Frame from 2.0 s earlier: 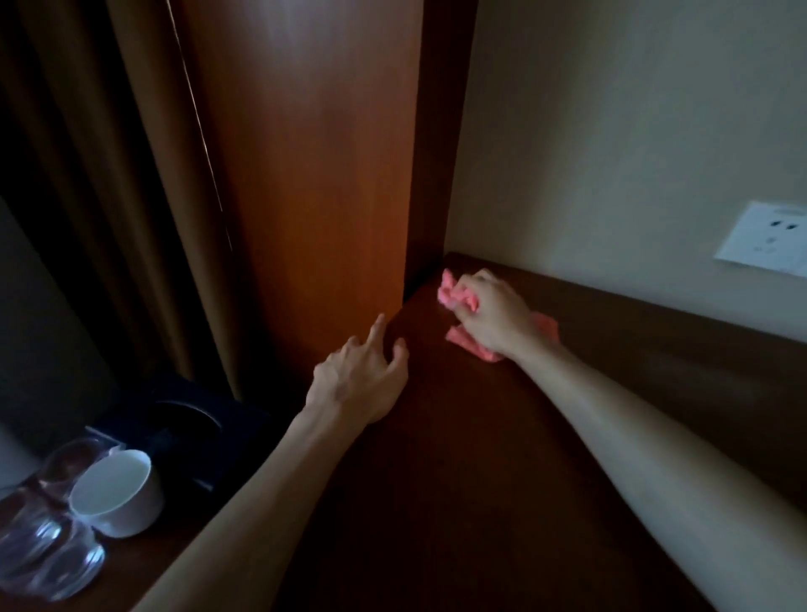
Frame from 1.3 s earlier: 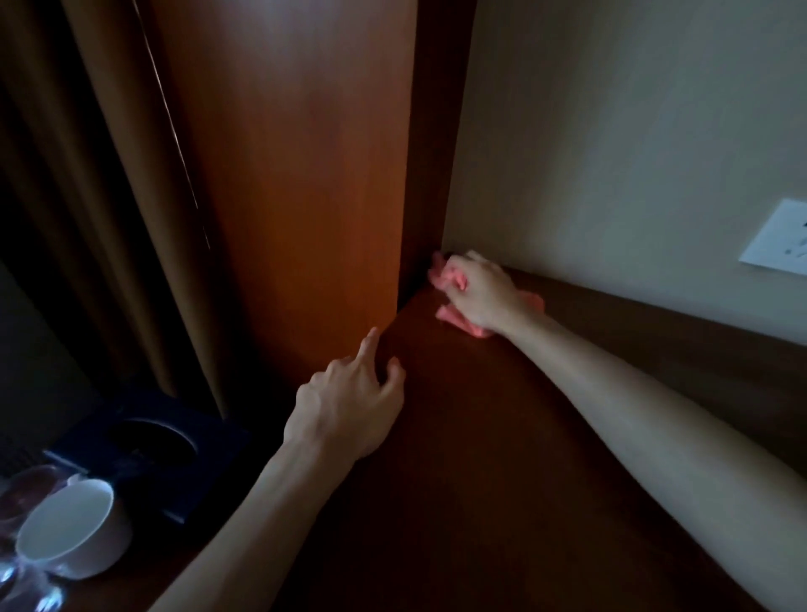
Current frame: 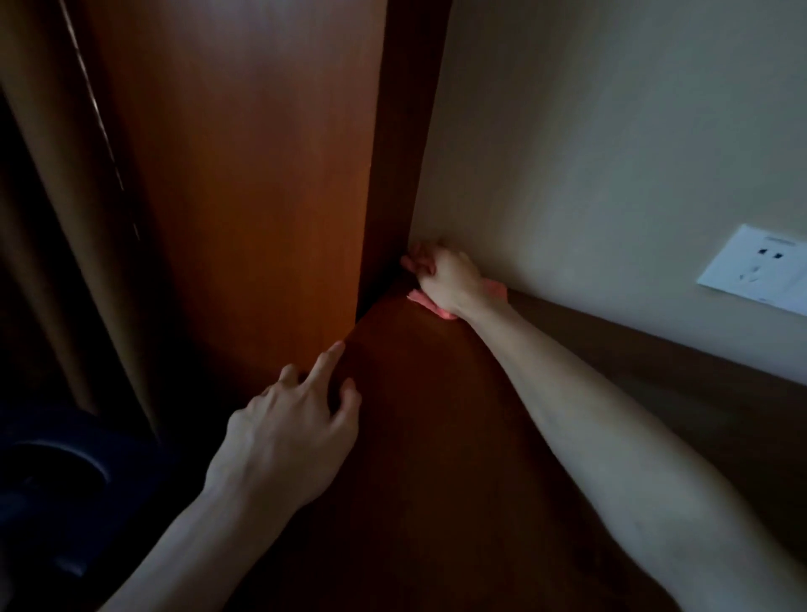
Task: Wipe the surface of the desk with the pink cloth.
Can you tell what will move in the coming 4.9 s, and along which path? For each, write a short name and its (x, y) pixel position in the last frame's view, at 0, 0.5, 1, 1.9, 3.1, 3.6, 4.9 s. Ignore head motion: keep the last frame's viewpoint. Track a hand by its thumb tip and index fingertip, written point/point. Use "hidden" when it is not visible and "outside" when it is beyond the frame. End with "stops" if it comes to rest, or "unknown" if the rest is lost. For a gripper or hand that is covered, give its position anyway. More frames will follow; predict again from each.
pink cloth: (444, 288) (443, 290) (420, 538) (394, 590) outside outside (454, 534)
left hand: (358, 371)/(342, 322) (355, 372)/(342, 327) (295, 419)/(263, 412) (204, 574)/(192, 482) outside outside outside/(353, 610)
right hand: (420, 265)/(415, 259) (416, 272)/(409, 263) (345, 514)/(344, 496) (306, 559)/(304, 502) outside outside (392, 509)/(406, 459)

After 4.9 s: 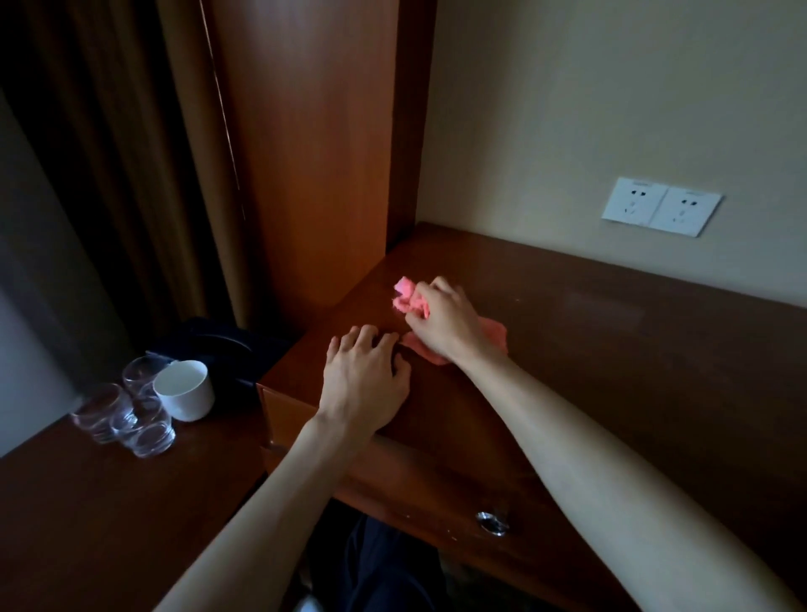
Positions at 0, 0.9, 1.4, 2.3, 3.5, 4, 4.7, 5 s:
pink cloth: (441, 326) (428, 295) (473, 382) (481, 373) (467, 250) (478, 307) (471, 245) (477, 289)
left hand: (401, 352)/(397, 336) (393, 318)/(380, 295) (392, 326)/(377, 300) (404, 327)/(394, 303) (436, 289)/(429, 267) stops
right hand: (411, 311)/(418, 296) (395, 282)/(400, 269) (438, 374)/(435, 363) (449, 363)/(451, 354) (448, 237)/(455, 234) (452, 297)/(444, 280) (449, 233)/(455, 235) (453, 277)/(449, 264)

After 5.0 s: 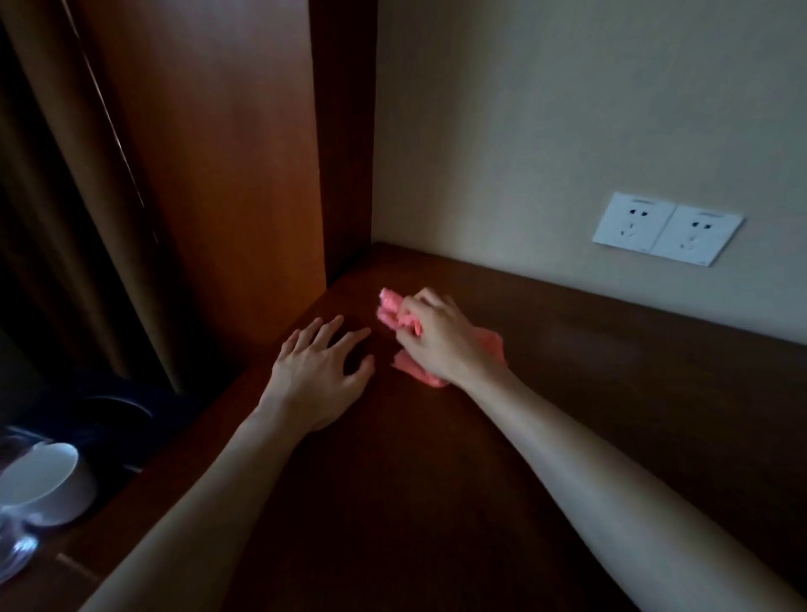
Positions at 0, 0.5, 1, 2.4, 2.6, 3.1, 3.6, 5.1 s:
pink cloth: (432, 341) (453, 302) (444, 305) (460, 421) (457, 361) (455, 283) (466, 427) (470, 305)
right hand: (400, 327)/(396, 307) (426, 291)/(431, 286) (420, 295)/(421, 287) (424, 412)/(413, 399) (430, 349)/(429, 337) (431, 273)/(438, 273) (433, 416)/(424, 402) (446, 294)/(451, 290)

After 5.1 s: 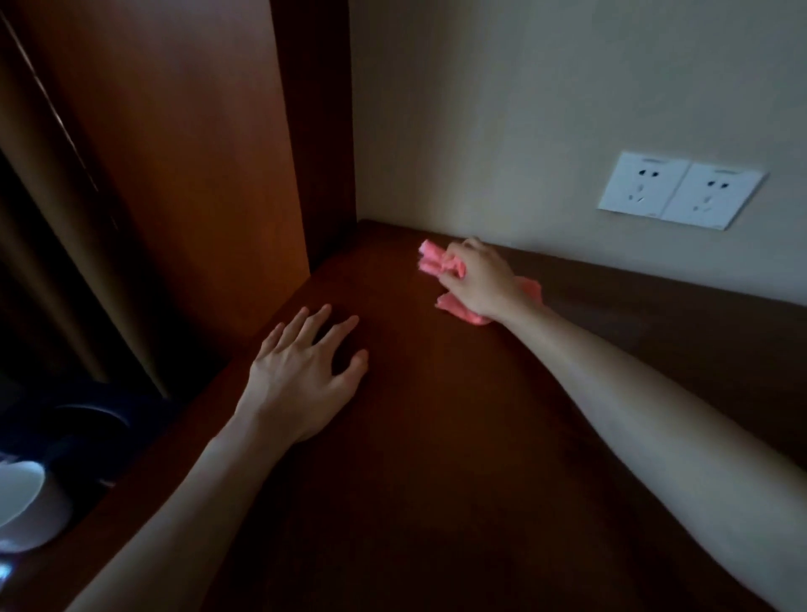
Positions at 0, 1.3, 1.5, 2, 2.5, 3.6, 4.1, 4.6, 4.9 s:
pink cloth: (470, 285) (467, 257) (470, 265) outside outside outside outside (585, 587) outside
left hand: (368, 349)/(356, 307) (369, 346)/(357, 308) (368, 350)/(359, 308) (379, 490)/(368, 421) (358, 586)/(338, 489) (358, 588)/(340, 493) (358, 596)/(339, 495) (355, 588)/(340, 496) (358, 600)/(339, 501)
right hand: (443, 275)/(448, 270) (435, 243)/(447, 239) (436, 249)/(446, 248) outside outside outside outside/(490, 592) (518, 542)/(514, 505) outside

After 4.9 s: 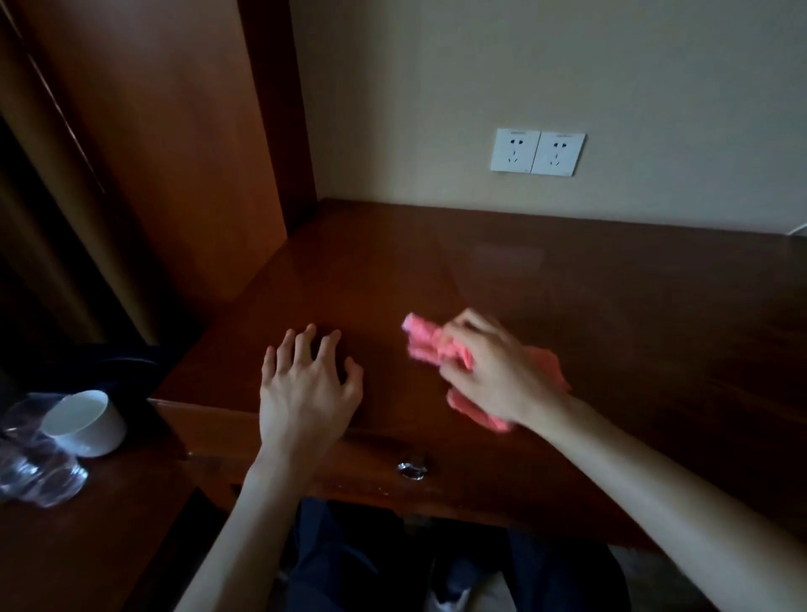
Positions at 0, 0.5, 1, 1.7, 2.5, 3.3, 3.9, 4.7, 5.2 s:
pink cloth: (479, 372) (387, 390) (439, 469) (446, 456) (504, 454) (442, 268) (468, 337) (411, 231) (436, 229)
left hand: (351, 360)/(333, 332) (243, 419)/(218, 340) (238, 420)/(218, 337) (236, 421)/(214, 343) (290, 385)/(248, 328) (400, 290)/(384, 266) (401, 294)/(383, 271) (395, 252)/(383, 232) (395, 253)/(383, 233)
right hand: (442, 361)/(438, 348) (334, 379)/(321, 334) (424, 466)/(398, 421) (407, 462)/(379, 411) (454, 423)/(443, 403) (413, 246)/(406, 242) (429, 329)/(416, 313) (394, 229)/(385, 231) (421, 222)/(413, 222)

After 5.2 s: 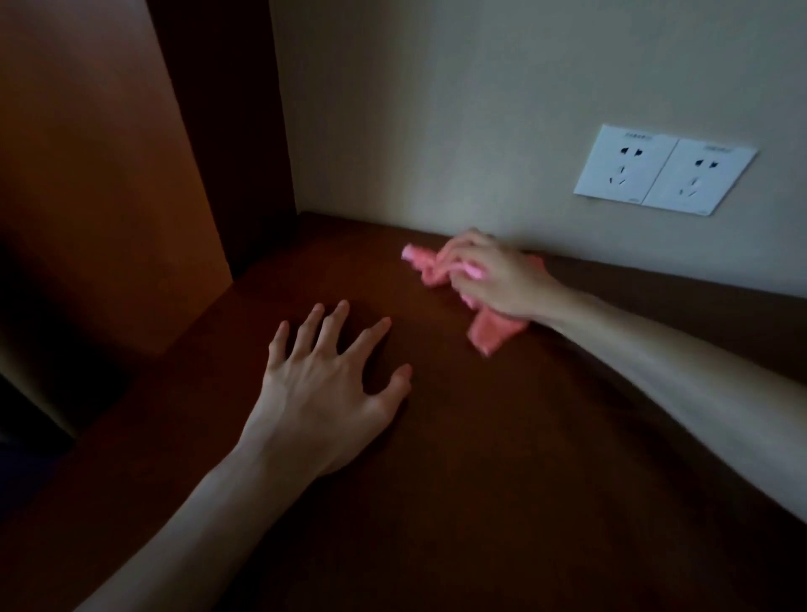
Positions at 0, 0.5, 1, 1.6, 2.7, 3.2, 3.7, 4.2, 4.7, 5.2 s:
pink cloth: (479, 290) (458, 276) (538, 525) (502, 321) (511, 317) (549, 402) (620, 519) (524, 315) outside (518, 312)
left hand: (411, 366)/(390, 305) (412, 366)/(387, 306) (389, 369)/(358, 324) (493, 532)/(457, 423) (503, 541)/(460, 424) (499, 543)/(459, 437) (496, 538)/(460, 436) (499, 543)/(465, 437) (493, 542)/(457, 440) (516, 553)/(467, 440)
right hand: (456, 278)/(442, 273) (427, 268)/(427, 264) (491, 512)/(460, 473) (466, 306)/(464, 296) (476, 304)/(473, 295) (511, 386)/(496, 368) (564, 492)/(540, 468) (487, 299)/(485, 289) (605, 611)/(574, 589) (484, 301)/(483, 294)

